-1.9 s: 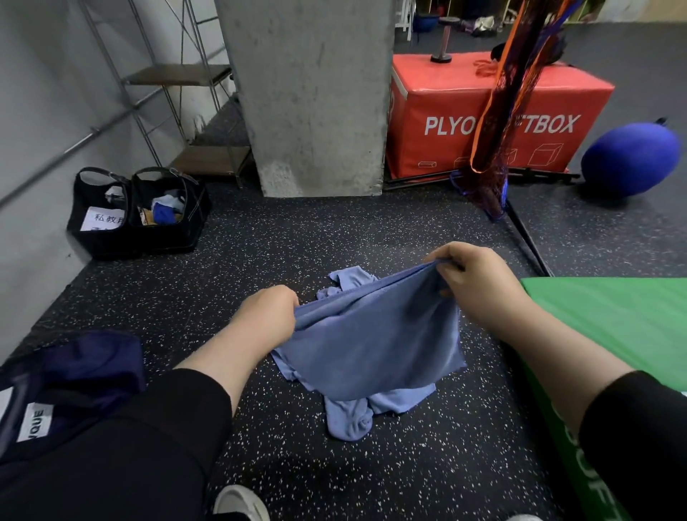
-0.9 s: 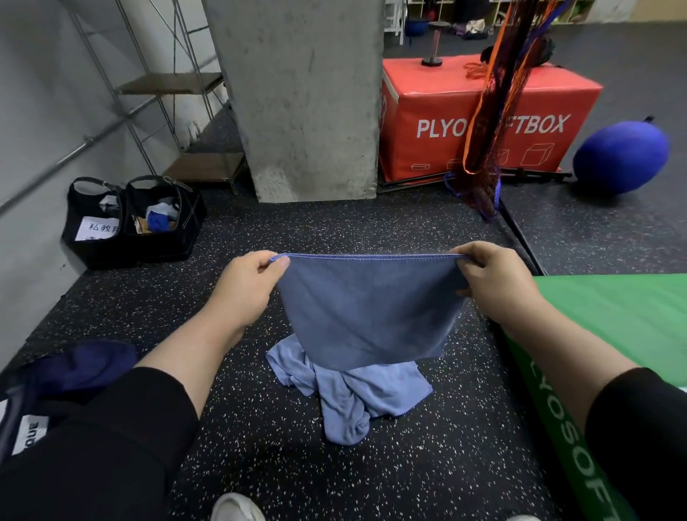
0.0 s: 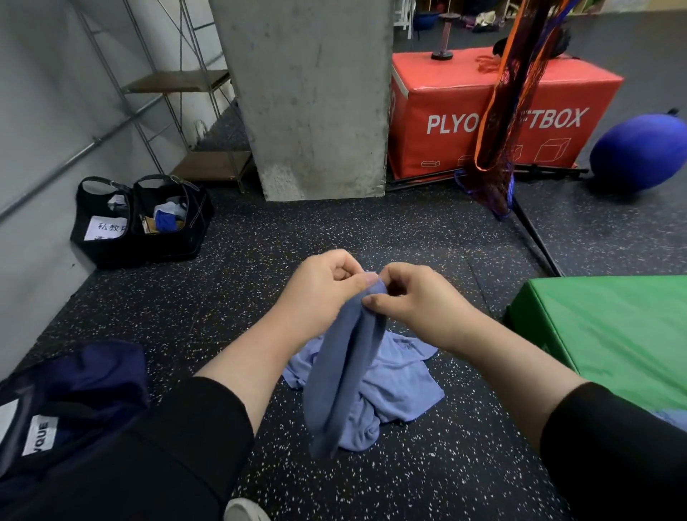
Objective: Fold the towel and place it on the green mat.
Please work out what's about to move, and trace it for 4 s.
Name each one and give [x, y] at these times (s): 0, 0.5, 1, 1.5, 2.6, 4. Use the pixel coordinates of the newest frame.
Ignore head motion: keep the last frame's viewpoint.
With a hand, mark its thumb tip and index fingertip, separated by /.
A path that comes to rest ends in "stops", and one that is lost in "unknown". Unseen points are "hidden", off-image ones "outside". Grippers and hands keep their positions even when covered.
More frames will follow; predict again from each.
blue towel: [343, 363] [399, 343] [383, 342] [383, 321] [384, 329] [381, 316]
left hand: [375, 275]/[361, 287] [365, 344]/[360, 342] [304, 315]/[289, 326] [288, 275]/[291, 269] [385, 274]/[389, 278] [387, 286]/[362, 294]
right hand: [364, 302]/[381, 302] [396, 271]/[399, 283] [474, 267]/[467, 279] [487, 259]/[477, 265] [392, 275]/[388, 284] [421, 271]/[401, 270]

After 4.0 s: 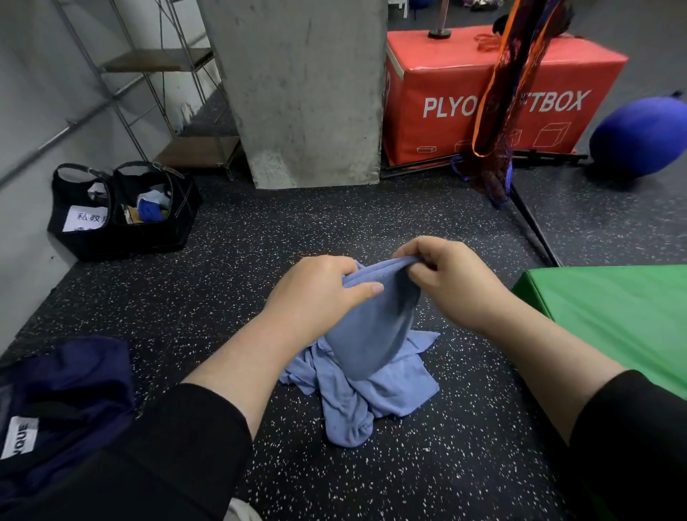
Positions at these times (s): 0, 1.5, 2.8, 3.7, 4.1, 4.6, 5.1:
blue towel: [374, 317] [375, 316] [395, 308] [453, 298] [522, 318] outside outside
left hand: [380, 284]/[352, 294] [403, 325]/[392, 289] [329, 374]/[332, 369] [378, 365]/[375, 341] [422, 352]/[424, 341] [645, 440]/[651, 446] outside
right hand: [417, 267]/[395, 266] [392, 240]/[394, 245] [466, 237]/[466, 240] [547, 231]/[532, 230] [649, 272]/[626, 271] outside outside

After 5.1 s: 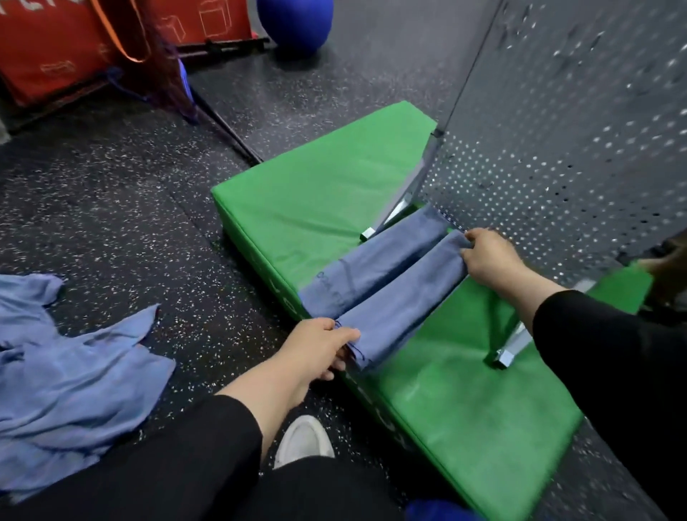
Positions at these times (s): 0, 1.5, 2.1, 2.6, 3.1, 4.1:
blue towel: [81, 387] [81, 387] [81, 387] [20, 399] outside outside
left hand: [358, 334]/[350, 341] outside outside outside outside outside
right hand: [463, 252]/[464, 250] outside [75, 433]/[73, 416] [69, 411]/[76, 414] [38, 421]/[36, 415] outside

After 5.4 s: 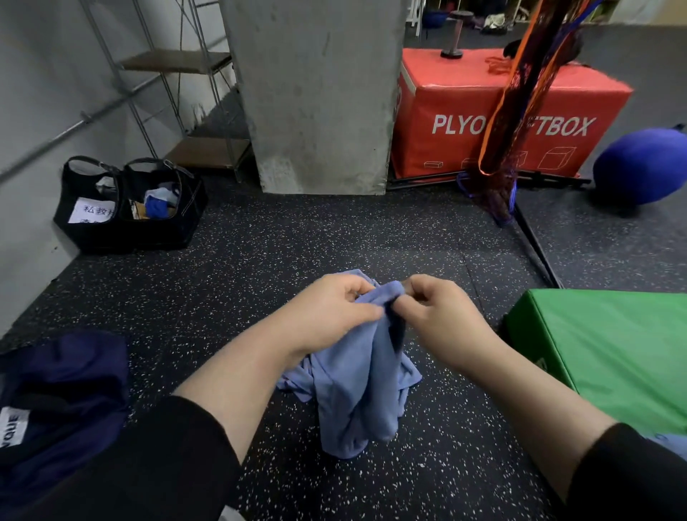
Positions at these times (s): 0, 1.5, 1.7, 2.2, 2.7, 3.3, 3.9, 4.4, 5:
blue towel: [363, 365] [365, 353] [371, 358] [379, 366] [380, 348] [361, 357] [350, 333] [364, 356] [376, 340]
left hand: [385, 307]/[382, 311] [376, 293]/[383, 276] [374, 294]/[356, 307] [373, 292]/[381, 264] [348, 273]/[347, 242] [372, 305]/[382, 283] [315, 277]/[301, 286] [364, 280]/[342, 305] [384, 300]/[388, 284]
right hand: [395, 301]/[402, 313] [375, 284]/[367, 290] [375, 290]/[366, 292] [371, 297]/[366, 306] [378, 296]/[377, 308] [372, 305]/[369, 311] [386, 281]/[396, 292] [381, 293]/[377, 300] [408, 294]/[390, 301]

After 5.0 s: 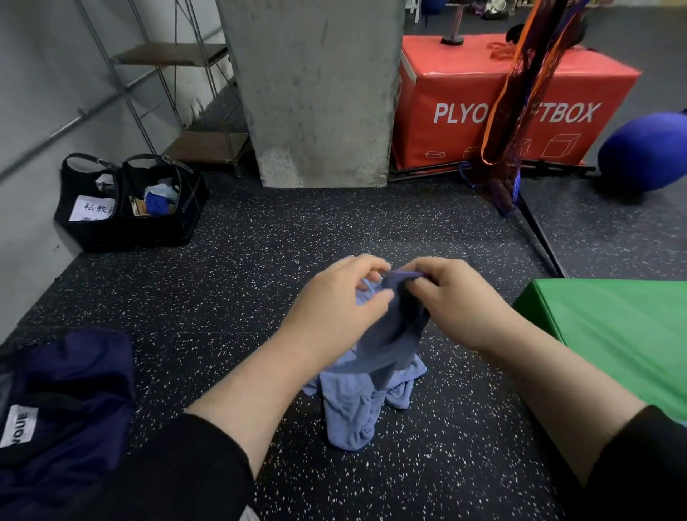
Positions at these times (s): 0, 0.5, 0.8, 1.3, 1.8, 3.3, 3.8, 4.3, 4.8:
blue towel: [381, 333] [397, 374] [394, 342] [401, 351] [396, 318] [422, 352] [399, 328] [393, 315] [384, 351]
left hand: [390, 293]/[393, 277] [374, 337]/[348, 332] [336, 334]/[305, 340] [278, 316]/[290, 327] [300, 284]/[304, 293] [395, 355]/[390, 344] [297, 305]/[295, 316] [298, 256]/[298, 277] [379, 278]/[367, 302]
right hand: [414, 286]/[396, 294] [461, 278]/[445, 288] [489, 280]/[468, 281] [495, 286]/[476, 286] [495, 281]/[479, 282] [422, 278]/[428, 283] [472, 283]/[465, 293] [488, 264]/[474, 270] [412, 302]/[402, 307]

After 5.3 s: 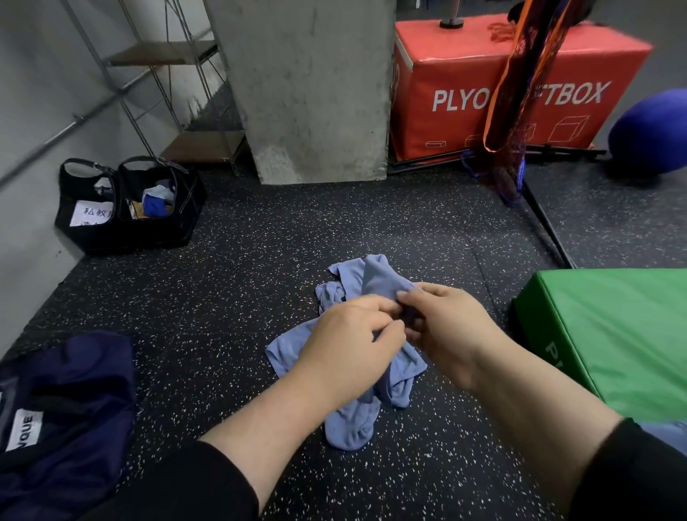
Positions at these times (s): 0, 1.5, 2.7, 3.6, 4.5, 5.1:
blue towel: [384, 306] [360, 356] [394, 324] [457, 328] outside outside
left hand: [397, 319]/[396, 342] [335, 290]/[343, 286] [390, 375]/[390, 344] [377, 369]/[374, 360] outside outside/[672, 435]
right hand: [395, 295]/[388, 298] [382, 317]/[389, 326] [436, 237]/[430, 240] [579, 278]/[568, 281] outside outside

